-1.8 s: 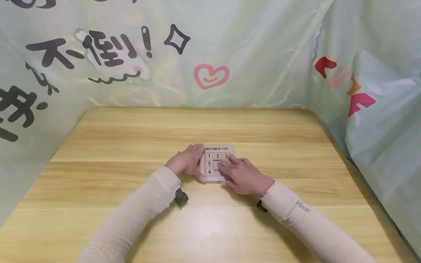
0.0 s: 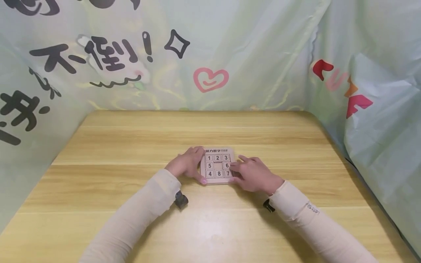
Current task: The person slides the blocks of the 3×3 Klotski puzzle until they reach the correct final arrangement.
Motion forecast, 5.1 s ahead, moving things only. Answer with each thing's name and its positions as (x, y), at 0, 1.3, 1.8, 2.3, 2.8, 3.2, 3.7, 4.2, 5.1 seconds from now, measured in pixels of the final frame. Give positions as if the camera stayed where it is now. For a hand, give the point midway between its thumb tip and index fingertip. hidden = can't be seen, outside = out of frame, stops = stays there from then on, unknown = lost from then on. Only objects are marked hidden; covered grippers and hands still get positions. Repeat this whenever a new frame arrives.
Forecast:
wooden number 7 tile: (228, 174) hidden hidden (219, 173) stops
wooden number 8 tile: (219, 174) hidden (210, 174) stops
right hand: (231, 175) (214, 177) (218, 184) (227, 183) (229, 175) (228, 175) (229, 178) (228, 176) (228, 183)

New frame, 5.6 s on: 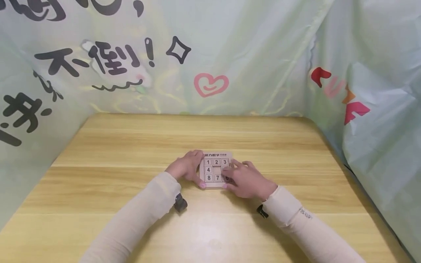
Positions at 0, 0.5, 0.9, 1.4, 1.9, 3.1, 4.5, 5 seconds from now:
wooden number 4 tile: (209, 169) (209, 169) (209, 169) (209, 169) (209, 169) (209, 169) (209, 169) (217, 176)
wooden number 7 tile: (218, 178) (218, 178) (217, 173) (216, 169) (208, 170) (209, 177) stops
wooden number 8 tile: (209, 178) (209, 178) (213, 176) (217, 173) (217, 173) (217, 173) (217, 170) (208, 169)
right hand: (225, 182) (214, 187) (215, 184) (214, 182) (213, 187) (214, 188) (220, 181) (217, 185)

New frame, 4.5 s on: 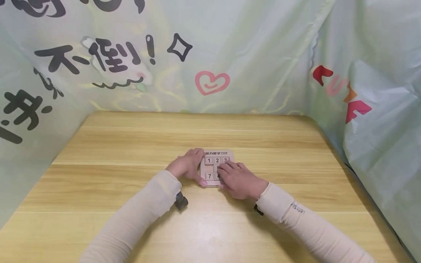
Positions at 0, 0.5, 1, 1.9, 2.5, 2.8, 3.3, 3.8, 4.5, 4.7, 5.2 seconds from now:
wooden number 4 tile: (218, 176) (219, 175) (218, 168) (218, 168) (218, 168) (218, 168) (218, 168) (218, 168) (226, 168) (218, 168) (218, 168)
wooden number 5 tile: hidden hidden hidden (227, 168) (227, 168) (227, 168) (227, 168) (227, 176) stops
right hand: (221, 180) (218, 183) (214, 186) (221, 185) (217, 184) (228, 174) (230, 183) (231, 180) (232, 175) (226, 176) (232, 180)

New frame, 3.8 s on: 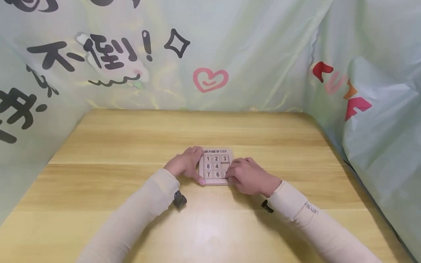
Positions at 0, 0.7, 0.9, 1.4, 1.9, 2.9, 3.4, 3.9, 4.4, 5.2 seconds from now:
wooden number 4 tile: (217, 166) (225, 166) (217, 167) (217, 166) (217, 166) (218, 173) (211, 173) stops
wooden number 5 tile: (226, 175) (226, 174) (226, 174) (226, 174) (225, 166) hidden hidden hidden hidden hidden
wooden number 7 tile: (209, 175) (209, 175) (209, 175) (209, 175) (209, 175) (209, 175) (209, 175) (209, 175) (208, 175) (208, 166)
wooden number 8 tile: (208, 166) (208, 166) (208, 166) (208, 166) (208, 166) (208, 166) (217, 166) stops
right hand: (230, 178) (231, 173) (225, 175) (231, 179) (226, 182) (218, 180) (222, 180) (219, 182) (214, 185) (219, 179)

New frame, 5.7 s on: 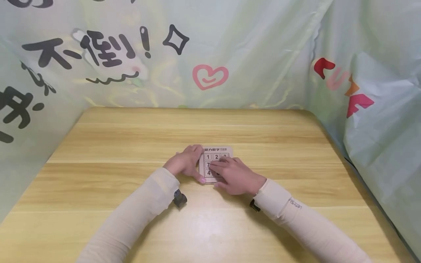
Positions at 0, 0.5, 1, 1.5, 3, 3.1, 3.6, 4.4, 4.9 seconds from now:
wooden number 4 tile: (209, 173) (209, 173) (208, 165) stops
wooden number 6 tile: hidden hidden hidden hidden hidden (226, 173) (226, 165) stops
wooden number 7 tile: (209, 165) (217, 169) (217, 169) (217, 169) (217, 169) (217, 169) (217, 169) (218, 173) (218, 173)
right hand: (216, 178) (221, 183) (214, 180) (216, 180) (224, 179) (226, 180) (227, 179) (221, 185) (219, 186)

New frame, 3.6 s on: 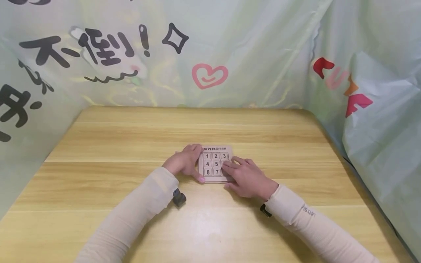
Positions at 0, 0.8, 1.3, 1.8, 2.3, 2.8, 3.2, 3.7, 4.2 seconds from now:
wooden number 5 tile: (216, 164) (216, 164) (216, 164) (216, 164) (216, 164) (216, 164) (216, 164) (217, 173) (217, 173)
wooden number 7 tile: (217, 172) (217, 172) (217, 173) (217, 174) (224, 174) (225, 173) (226, 173) (226, 173) hidden
right hand: (226, 178) (220, 185) (218, 185) (218, 186) (225, 185) (229, 183) (220, 176) (225, 179) (222, 176)

